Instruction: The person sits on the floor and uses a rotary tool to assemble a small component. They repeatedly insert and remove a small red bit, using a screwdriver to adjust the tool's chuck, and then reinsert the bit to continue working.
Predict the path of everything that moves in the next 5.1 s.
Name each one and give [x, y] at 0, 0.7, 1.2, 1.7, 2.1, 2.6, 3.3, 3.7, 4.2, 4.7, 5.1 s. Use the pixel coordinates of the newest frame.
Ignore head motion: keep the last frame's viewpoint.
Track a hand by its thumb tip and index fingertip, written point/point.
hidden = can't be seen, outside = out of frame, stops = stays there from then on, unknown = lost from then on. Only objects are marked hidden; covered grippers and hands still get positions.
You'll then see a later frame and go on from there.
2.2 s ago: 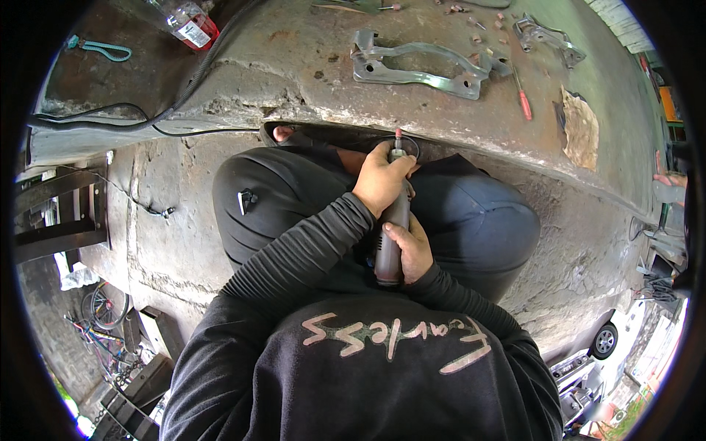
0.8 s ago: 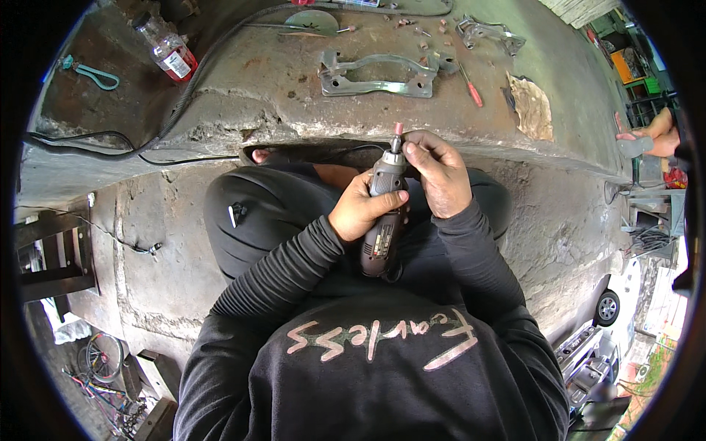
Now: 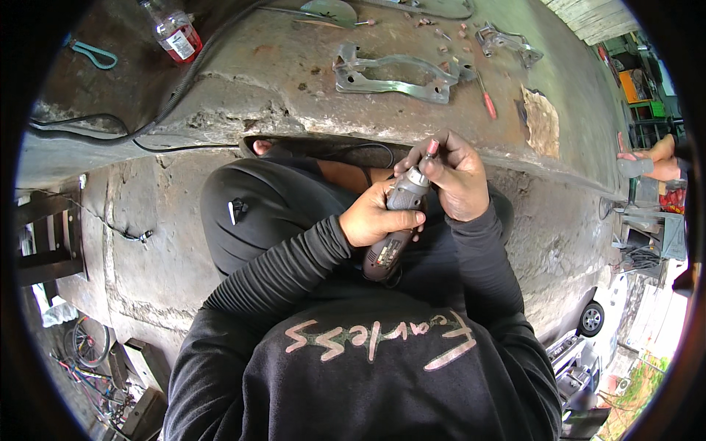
grey corded rotary tool: [397, 223] [398, 224] [400, 221] [395, 224] [401, 225] [447, 325] [416, 240] [417, 234] [418, 236] [415, 235] [409, 233]
small red grinding bit: [432, 148] [436, 146] [439, 145] [432, 149] [441, 153] [494, 338] [500, 232] [473, 212] [474, 200] [474, 189] [474, 182]
left hand: [423, 219]/[421, 214] [422, 218]/[424, 211] [427, 217]/[427, 206] [420, 221]/[420, 212] [426, 226]/[423, 220] [436, 339]/[466, 314] [432, 272]/[435, 255] [431, 264]/[434, 250] [432, 266]/[435, 253] [432, 264]/[435, 251] [432, 254]/[430, 240]
right hand: [431, 159]/[422, 149] [446, 143]/[427, 153] [447, 143]/[430, 153] [456, 142]/[426, 140] [425, 163]/[438, 151] [516, 343]/[535, 345] [505, 234]/[517, 231] [486, 220]/[493, 206] [486, 224]/[488, 208] [480, 220]/[471, 198] [497, 192]/[478, 169]

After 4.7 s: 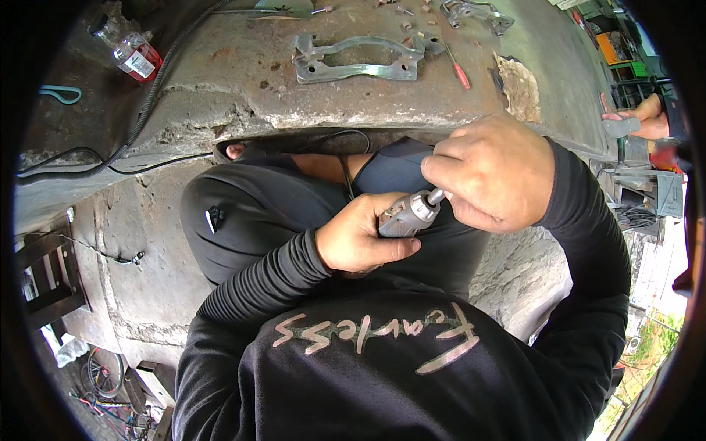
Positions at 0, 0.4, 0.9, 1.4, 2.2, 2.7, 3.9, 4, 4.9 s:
grey corded rotary tool: [396, 220] [389, 219] [384, 216] [376, 211] stops
small red grinding bit: [452, 165] [451, 157] [439, 148] [422, 127] [418, 115] stops
left hand: [417, 248]/[419, 234] [416, 238]/[413, 223] [409, 231]/[409, 216] [400, 208]/[402, 186] [361, 160]/[397, 173] stops
right hand: [461, 197]/[448, 175] [474, 166]/[451, 144] [446, 148]/[431, 139] [429, 130]/[416, 111] [416, 135]/[409, 101] [408, 146]/[409, 104] [417, 130]/[409, 104] [412, 133]/[407, 105] [407, 143]/[403, 99]

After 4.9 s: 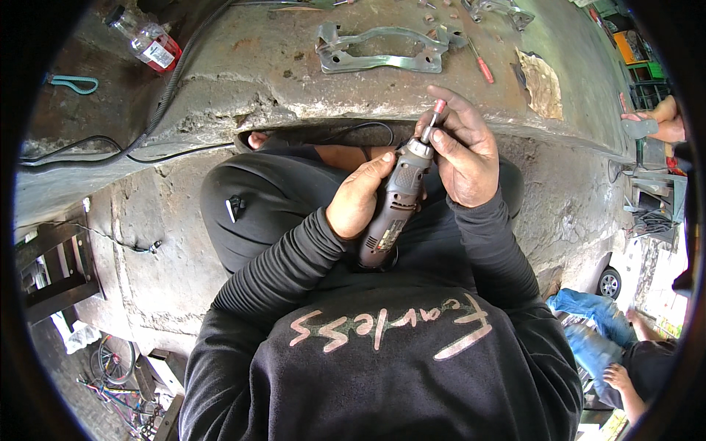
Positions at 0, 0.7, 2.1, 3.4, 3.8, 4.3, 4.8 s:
grey corded rotary tool: [398, 201] [397, 202] [404, 197] [392, 209] [370, 173] [368, 212] [373, 225]
small red grinding bit: [439, 108] [438, 110] [434, 112] [435, 133] [344, 74] [304, 167] [303, 172]
left hand: [383, 152]/[419, 165] [383, 153]/[416, 168] [391, 161]/[415, 162] [417, 217]/[419, 199] [390, 156]/[385, 144] [313, 158]/[303, 135] [273, 171]/[279, 169]
right hand: [434, 133]/[429, 89] [444, 110]/[428, 92] [416, 128]/[440, 92] [434, 157]/[406, 163] [389, 210]/[382, 137] [367, 232]/[384, 191] [374, 235]/[387, 200]

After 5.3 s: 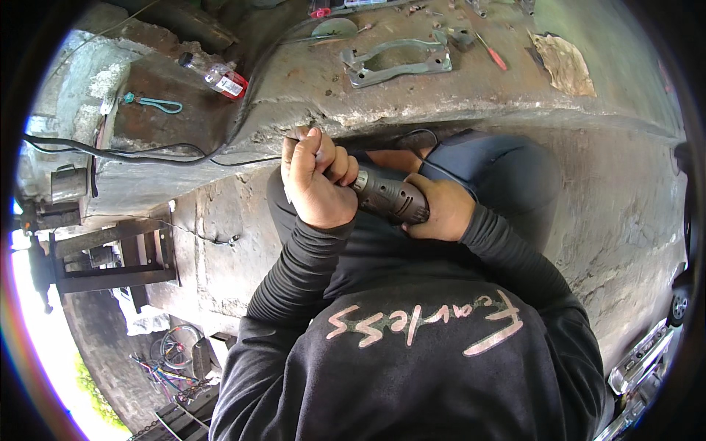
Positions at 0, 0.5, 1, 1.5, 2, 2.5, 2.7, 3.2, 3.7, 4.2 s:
grey corded rotary tool: [389, 197] [415, 184] [415, 186] [420, 196] [422, 196] [421, 196] [421, 195] stops
small red grinding bit: [319, 155] [369, 104] [392, 100] [403, 120] stops
left hand: [311, 131]/[310, 134] [329, 115]/[375, 98] [399, 131]/[413, 127] [415, 144]/[419, 149] stops
right hand: [409, 228]/[409, 188] [416, 226]/[398, 181] [413, 195]/[405, 198] [419, 195]/[410, 209] [421, 192]/[411, 208] [420, 193]/[411, 207] [420, 193]/[413, 205] [419, 191]/[412, 204] stops

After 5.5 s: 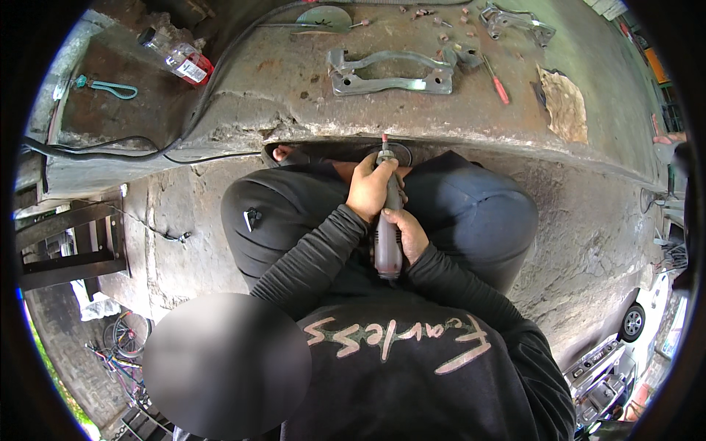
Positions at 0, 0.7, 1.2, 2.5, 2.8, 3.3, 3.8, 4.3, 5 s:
grey corded rotary tool: [388, 213] [388, 237] [394, 246] [401, 254] [435, 269] [452, 306] [444, 303] [444, 265] [442, 263]
small red grinding bit: [385, 139] [377, 149] [380, 161] [400, 178] [473, 225] [484, 244] [493, 259] [500, 270] [497, 264]
left hand: [391, 160]/[396, 163] [384, 201]/[390, 166] [396, 227]/[404, 184] [410, 258]/[398, 191] [454, 294]/[444, 228] [447, 315]/[465, 278] [431, 316]/[445, 292] [444, 295]/[447, 273] [442, 290]/[451, 267]
right hand: [387, 209]/[377, 219] [382, 271]/[374, 212] [386, 283]/[376, 214] [425, 268]/[407, 225] [464, 260]/[478, 233] [484, 313]/[516, 298] [473, 311]/[485, 305] [481, 289]/[497, 264] [483, 281]/[487, 252]

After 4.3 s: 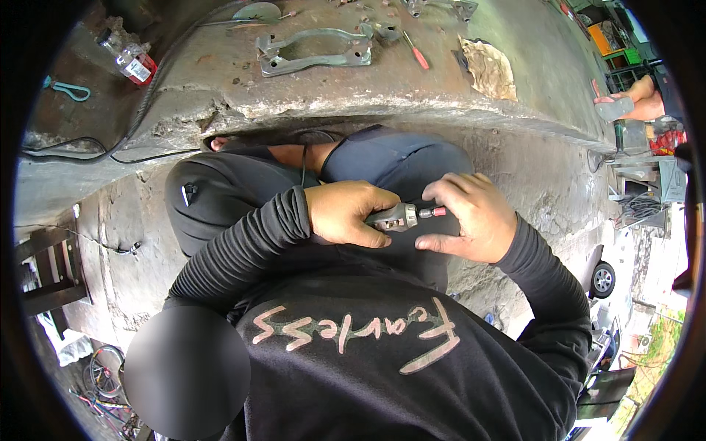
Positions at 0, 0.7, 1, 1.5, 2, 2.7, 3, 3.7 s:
grey corded rotary tool: [381, 218] [378, 217] [379, 221] [379, 217] [376, 249] [378, 293] [374, 292] [357, 169]
small red grinding bit: [438, 212] [436, 209] [436, 215] [436, 209] [438, 235] [441, 280] [441, 303] [447, 168]
left hand: [386, 247]/[386, 227] [383, 243]/[390, 221] [384, 245]/[386, 225] [385, 241]/[385, 222] [371, 269]/[387, 254] [358, 309]/[388, 288] [348, 304]/[379, 286] [377, 155]/[370, 144]
right hand: [423, 233]/[434, 207] [425, 228]/[421, 196] [425, 232]/[422, 196] [430, 235]/[424, 171] [433, 258]/[447, 251] [443, 313]/[451, 302] [464, 302]/[476, 295] [437, 178]/[437, 155]

